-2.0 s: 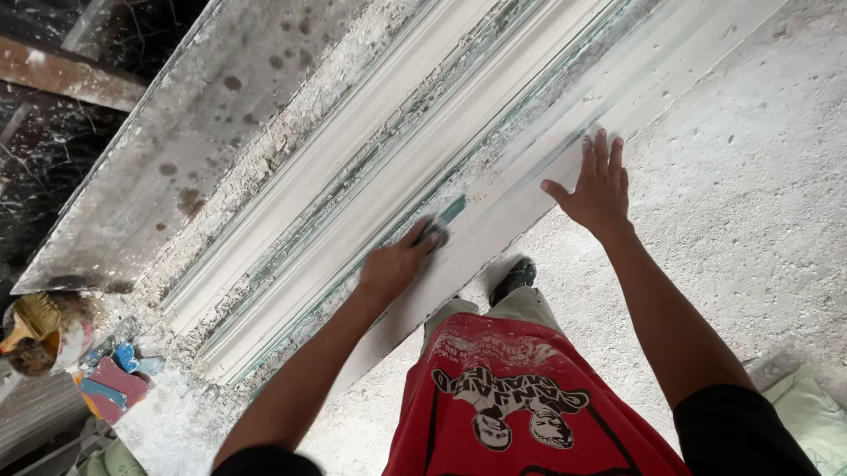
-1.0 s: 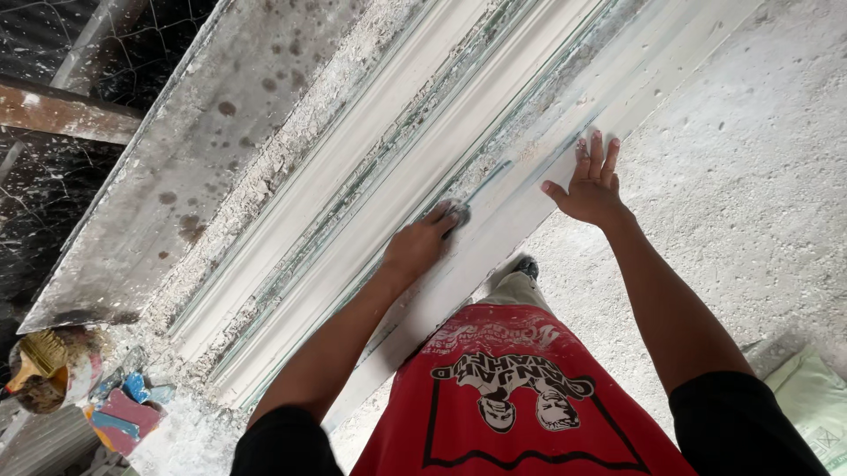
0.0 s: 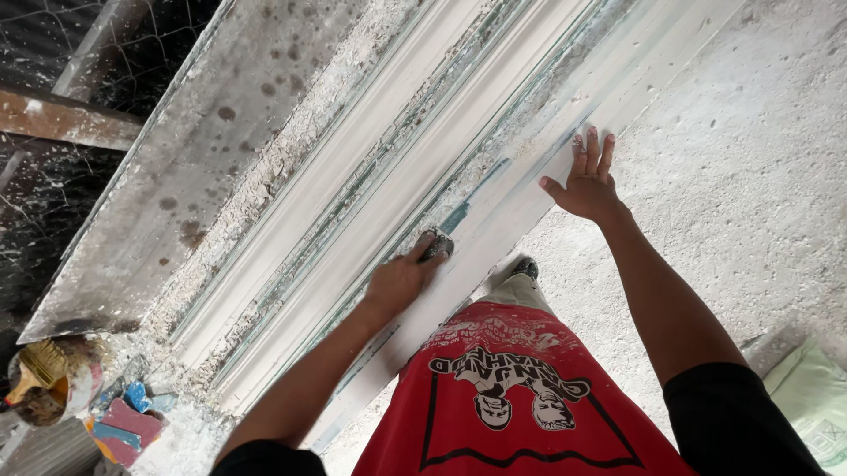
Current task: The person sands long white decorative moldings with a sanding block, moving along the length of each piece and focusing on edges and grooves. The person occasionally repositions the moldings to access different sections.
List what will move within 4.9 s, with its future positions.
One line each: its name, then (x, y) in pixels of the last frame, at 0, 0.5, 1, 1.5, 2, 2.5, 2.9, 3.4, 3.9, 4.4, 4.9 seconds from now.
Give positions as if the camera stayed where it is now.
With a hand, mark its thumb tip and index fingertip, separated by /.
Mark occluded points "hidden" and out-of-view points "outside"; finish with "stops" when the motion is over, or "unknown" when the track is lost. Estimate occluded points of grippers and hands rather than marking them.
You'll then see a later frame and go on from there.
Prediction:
small metal hand scraper: (435, 247) (495, 188) (513, 170) (515, 152) (507, 168) (508, 167) (572, 95) (606, 45) (636, 30) (565, 98) (594, 41)
left hand: (428, 278)/(444, 259) (480, 211)/(503, 193) (505, 191)/(517, 178) (514, 177)/(525, 163) (508, 190)/(517, 176) (498, 182)/(522, 169) (550, 118)/(580, 104) (599, 66)/(614, 63) (647, 39)/(643, 39) (559, 119)/(576, 105) (582, 65)/(609, 46)
right hand: (537, 182)/(582, 135) (532, 189)/(573, 147) (528, 197)/(565, 157) (525, 199)/(561, 160) (518, 206)/(553, 166) (520, 204)/(554, 166) (521, 207)/(555, 164) (522, 213)/(555, 170) (625, 122)/(656, 87) (699, 130)/(703, 130) outside

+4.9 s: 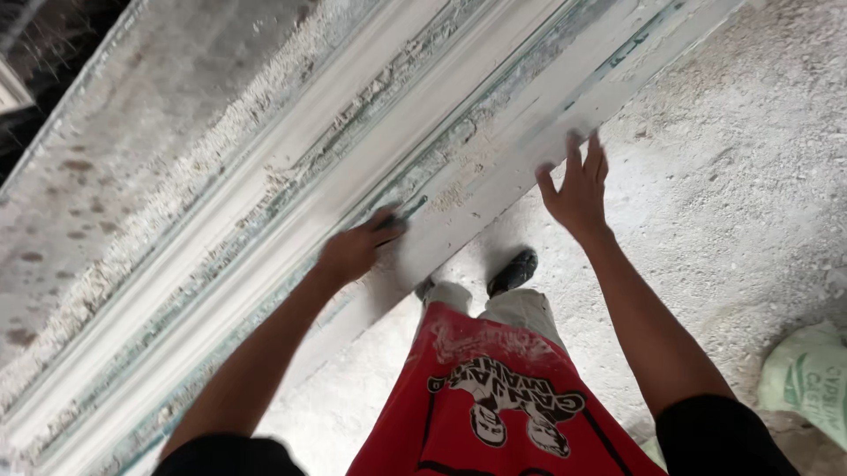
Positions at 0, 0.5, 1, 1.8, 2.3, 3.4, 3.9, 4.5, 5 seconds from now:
small metal hand scraper: (392, 222) (409, 203) (482, 154) (461, 164) (515, 122) (527, 108) (532, 120) (590, 62) (562, 81)
left hand: (377, 244)/(405, 228) (387, 226)/(417, 214) (466, 179)/(481, 172) (445, 185)/(474, 171) (506, 148)/(523, 142) (498, 139)/(526, 128) (517, 149)/(541, 134) (576, 92)/(592, 81) (549, 106)/(571, 89)
right hand: (537, 171)/(571, 132) (526, 150)/(573, 119) (527, 152)/(573, 120) (529, 155)/(577, 124) (526, 158)/(571, 128) (635, 40)/outside (638, 54)/(685, 18) (635, 58)/(679, 24) (631, 62)/(676, 28)

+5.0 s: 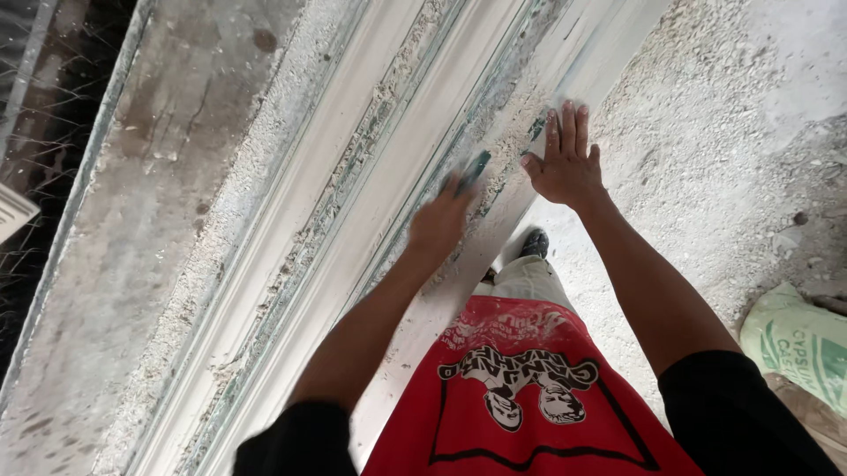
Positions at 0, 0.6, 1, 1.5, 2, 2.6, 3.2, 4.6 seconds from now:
small metal hand scraper: (463, 184) (516, 121) (450, 205) (462, 167) (526, 71) (565, 30) (532, 56) outside
long plaster-coated teal molding mold: (483, 225) (483, 225) (483, 225) (483, 225) (499, 176) (521, 164) (514, 167) (527, 153)
left hand: (458, 210)/(474, 188) (516, 162)/(521, 140) (441, 230)/(465, 206) (453, 198)/(477, 173) (524, 93)/(548, 70) (557, 66)/(578, 48) (531, 80)/(554, 56) outside
right hand: (521, 152)/(553, 107) (517, 158)/(550, 115) (514, 175)/(541, 128) (535, 201)/(531, 160) outside outside outside outside

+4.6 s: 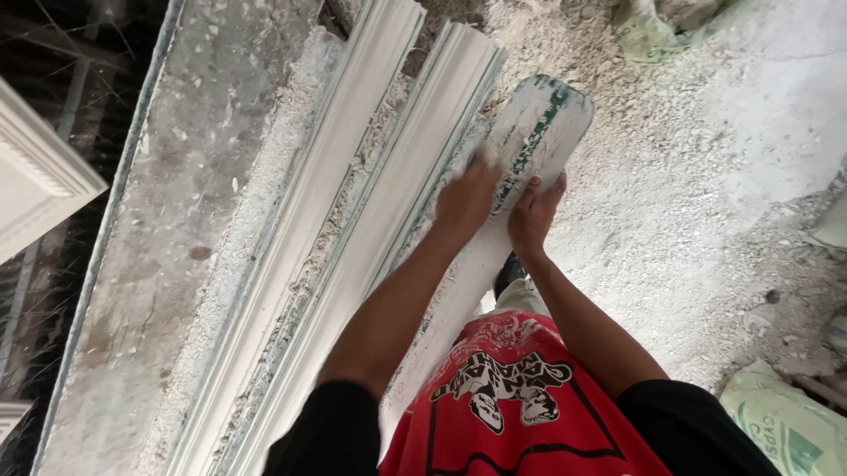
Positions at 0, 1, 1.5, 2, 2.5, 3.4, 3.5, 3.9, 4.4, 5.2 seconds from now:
small metal hand scraper: (484, 161) (493, 152) (500, 141) (513, 117) (514, 133) (517, 134) (514, 136) (520, 141) (571, 154) (546, 128)
long plaster-coated teal molding mold: (474, 264) (473, 262) (472, 267) (479, 257) (493, 243) (519, 214) (519, 214) (395, 316) (412, 308) (409, 314)
left hand: (487, 182)/(505, 161) (495, 168)/(514, 147) (504, 150)/(522, 131) (512, 127)/(532, 107) (506, 168)/(521, 139) (515, 164)/(530, 136) (515, 170)/(527, 136) (542, 165)/(524, 133) (597, 168)/(572, 139) (566, 134)/(541, 108)
right hand: (537, 170)/(566, 163) (534, 172)/(563, 166) (531, 171)/(562, 165) (533, 168)/(560, 161) (548, 190)/(545, 200) (621, 130)/(609, 144) (602, 110)/(590, 113) (545, 128)/(546, 140) (544, 107)/(547, 125) (549, 100)/(546, 129)

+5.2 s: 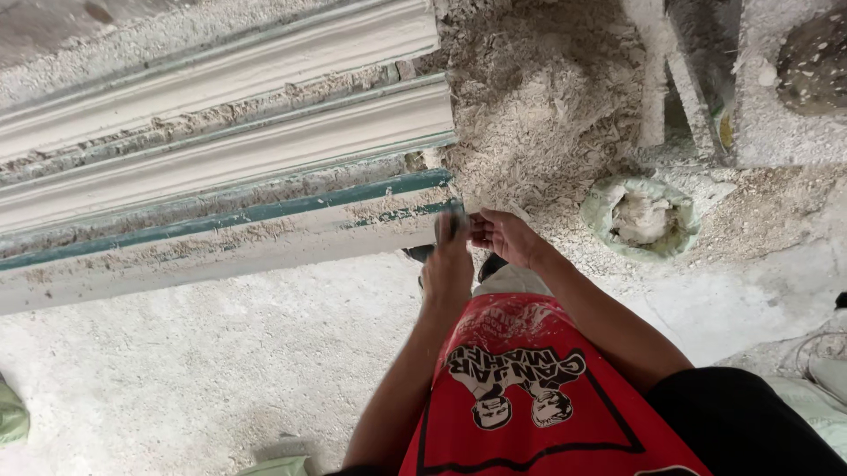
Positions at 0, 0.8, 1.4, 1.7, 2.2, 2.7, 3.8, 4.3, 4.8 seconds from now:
small metal hand scraper: (453, 222) (453, 231) (379, 291) (361, 311) (332, 349) (231, 437) (28, 415) outside outside
long plaster-coated teal molding mold: (238, 242) (224, 245) (202, 249) (182, 259) (25, 284) stops
left hand: (458, 240)/(464, 207) (458, 248)/(469, 216) (390, 312)/(379, 275) (373, 327)/(354, 302) (351, 357)/(327, 339) (239, 438)/(224, 429) (12, 422)/(15, 411) outside outside
right hand: (481, 205)/(462, 219) (484, 199)/(460, 219) (464, 171)/(445, 178) (457, 172)/(434, 176) (446, 265)/(463, 267) (227, 339)/(227, 340) (34, 406)/(63, 394) outside outside

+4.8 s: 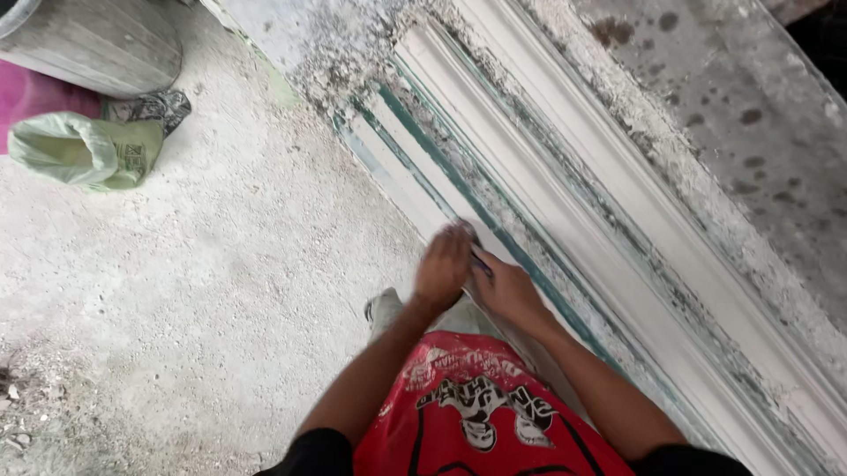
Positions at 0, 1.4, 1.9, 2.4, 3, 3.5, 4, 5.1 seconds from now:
small metal hand scraper: (476, 257) (416, 183) (448, 221) (428, 226) (451, 230) (480, 273) (504, 309) (520, 333)
left hand: (465, 254)/(469, 226) (410, 189)/(410, 153) (445, 247)/(455, 224) (394, 205)/(429, 239) (428, 215)/(448, 250) (461, 261)/(473, 291) (487, 303)/(497, 322) (507, 316)/(514, 340)
right hand: (477, 273)/(476, 249) (407, 185)/(411, 168) (416, 268)/(437, 255) (451, 344)/(462, 332) (493, 409)/(499, 397) (477, 386)/(485, 379) (486, 361)/(494, 360) (463, 360)/(472, 360)

